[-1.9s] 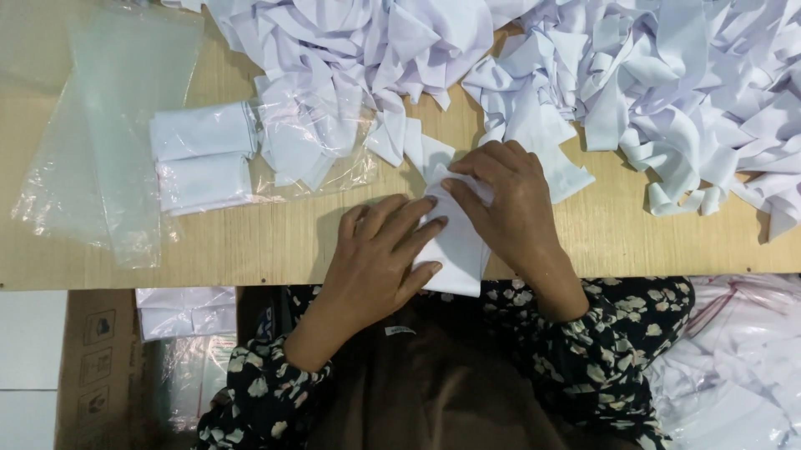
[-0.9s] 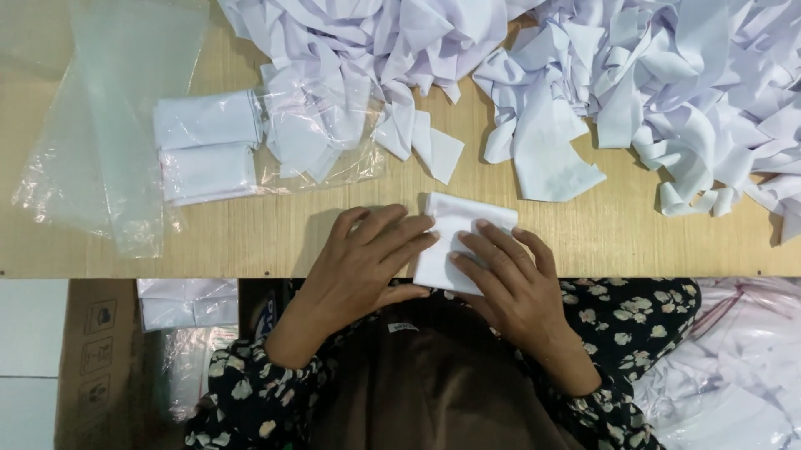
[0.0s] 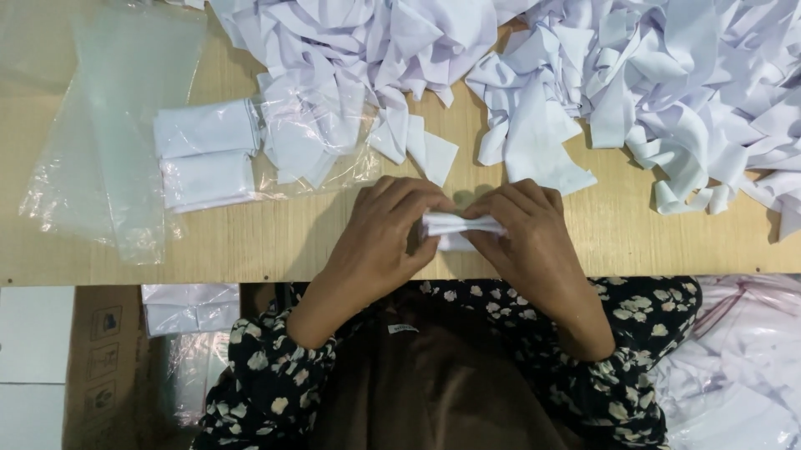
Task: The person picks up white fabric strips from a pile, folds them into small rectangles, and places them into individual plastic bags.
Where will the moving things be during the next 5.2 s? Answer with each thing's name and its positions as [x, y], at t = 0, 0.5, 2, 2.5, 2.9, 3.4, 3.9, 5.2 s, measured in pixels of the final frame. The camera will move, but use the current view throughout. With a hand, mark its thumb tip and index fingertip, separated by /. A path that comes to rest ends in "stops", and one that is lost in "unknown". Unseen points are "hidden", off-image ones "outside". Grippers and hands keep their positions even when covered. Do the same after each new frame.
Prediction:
small folded white fabric: [461, 228] [462, 198] [458, 163] [455, 176] [421, 183] [473, 189] [446, 240] [285, 150]
clear plastic bag with folded fabric: [259, 151] [259, 151] [253, 156] [323, 218] [316, 211] [316, 202] stops
left hand: [436, 235]/[453, 204] [452, 216]/[445, 202] [357, 181]/[357, 175] [388, 250]/[378, 205] [395, 246]/[370, 182] [421, 246]/[416, 241] [401, 234]/[415, 213] [421, 246]/[433, 223]
right hand: [470, 232]/[465, 217] [445, 243]/[465, 203] [480, 189]/[487, 165] [482, 200]/[486, 178] [456, 201]/[452, 180] [511, 205]/[506, 186] [482, 249]/[476, 234] [421, 240]/[413, 228]

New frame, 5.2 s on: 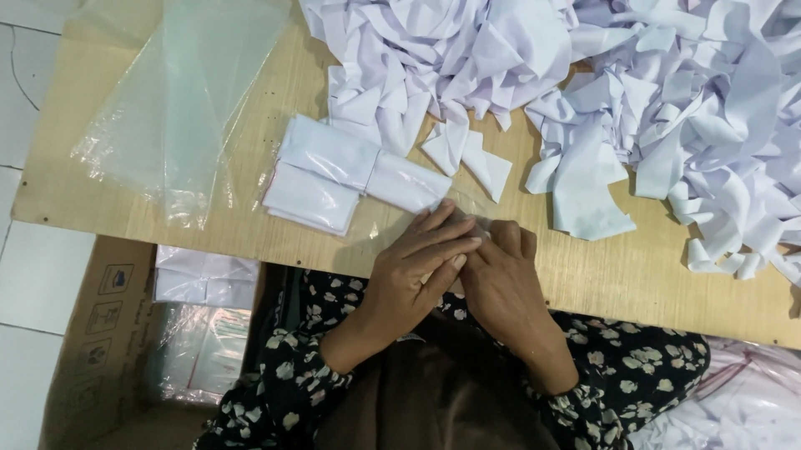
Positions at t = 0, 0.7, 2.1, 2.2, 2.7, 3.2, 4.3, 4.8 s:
clear plastic bag with folded fabric: [368, 198] [362, 197] [298, 168] stops
curved white fabric scrap: [586, 190] [586, 190] [521, 265] [521, 268] [510, 273] [500, 256] [493, 141] [504, 138]
crumpled white fabric scrap: hidden hidden [580, 151] [580, 151] [553, 191] [597, 188] [711, 199] [565, 215]
left hand: [467, 259]/[483, 239] [482, 303]/[466, 212] [499, 265]/[504, 248] [500, 266]/[508, 250] [488, 258]/[514, 245] [457, 239]/[487, 227] [536, 209]/[547, 173] [519, 201]/[515, 205]
right hand: [458, 254]/[451, 242] [486, 240]/[481, 244] [582, 176]/[614, 123] [569, 172]/[601, 109] [544, 226]/[542, 219] [652, 177]/[668, 163] [714, 221]/[726, 210] [605, 222]/[624, 205]

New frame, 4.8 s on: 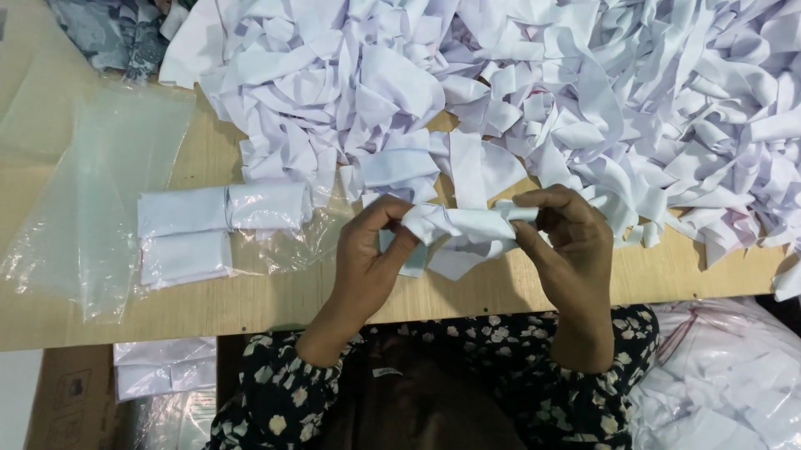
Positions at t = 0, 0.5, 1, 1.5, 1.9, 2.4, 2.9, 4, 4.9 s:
curved white fabric scrap: [398, 171] [398, 171] [495, 130] hidden hidden hidden hidden hidden hidden
crumpled white fabric scrap: [463, 225] [431, 223] [532, 128] hidden hidden hidden hidden hidden hidden
wide tapered white fabric piece: hidden hidden [401, 88] [401, 88] [384, 172] [540, 193] [502, 219] [330, 203] [401, 233]
left hand: [420, 222]/[422, 225] [384, 238]/[381, 200] [360, 234]/[353, 199] [362, 234]/[359, 201] [361, 233]/[334, 183] [368, 237]/[374, 214] [482, 288]/[458, 194] [276, 207]/[292, 199] [367, 228]/[374, 215]
right hand: [506, 222]/[517, 204] [433, 259]/[414, 213] [494, 180]/[489, 146] [437, 149]/[453, 81] [402, 222]/[396, 221] [584, 190]/[583, 184] [528, 245]/[522, 207] [442, 261]/[436, 228] [446, 233]/[451, 232]

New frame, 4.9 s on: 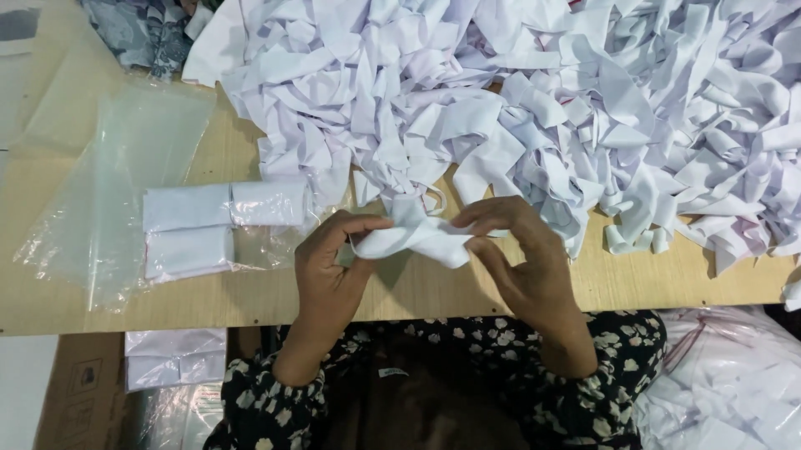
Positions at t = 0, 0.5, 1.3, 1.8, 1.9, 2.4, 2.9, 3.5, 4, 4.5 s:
wide tapered white fabric piece: [416, 238] [493, 258] [424, 253] [426, 262] [426, 262] [434, 257] [431, 258] [423, 263] [422, 281] [426, 277]
left hand: [382, 232]/[390, 219] [389, 255]/[400, 240] [343, 249]/[342, 212] [332, 240]/[322, 212] [348, 264]/[344, 237] [391, 287]/[396, 246] [391, 289]/[389, 248] [356, 207]/[355, 200] [372, 299]/[362, 264] [417, 334]/[397, 255]
right hand: [460, 238]/[465, 238] [586, 227]/[593, 222] [585, 229]/[582, 220] [526, 292]/[517, 268] [516, 285]/[510, 262] [497, 283]/[494, 262] [480, 235]/[481, 216] [488, 235]/[488, 229] [507, 273]/[507, 268] [501, 244]/[506, 242]

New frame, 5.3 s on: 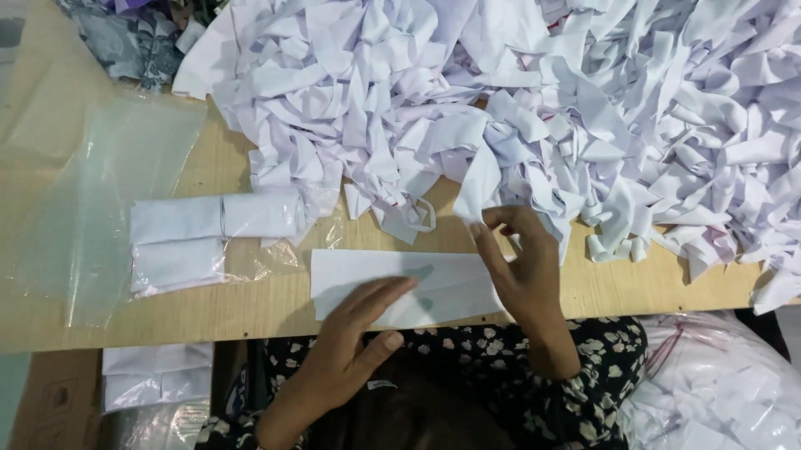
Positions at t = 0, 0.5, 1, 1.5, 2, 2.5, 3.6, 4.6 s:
long white fabric strip: [479, 188] [439, 290] [479, 265] [481, 252] [358, 236] [404, 237] [520, 321] [385, 247]
narrow white fabric offcut: hidden hidden [593, 280] [676, 241] [576, 205] [502, 237] hidden hidden
left hand: [398, 332]/[414, 280] [404, 250]/[443, 233] [300, 201]/[312, 175] [189, 204]/[192, 178] [356, 249]/[357, 198] [410, 255]/[408, 186] [389, 210]/[458, 194] [243, 191]/[231, 165]
right hand: [477, 224]/[481, 227] [481, 400]/[478, 395] [681, 295]/[686, 272] [724, 263]/[757, 245] [536, 251]/[533, 241] [441, 317]/[444, 250] [666, 394]/[657, 374] [577, 264]/[577, 256]

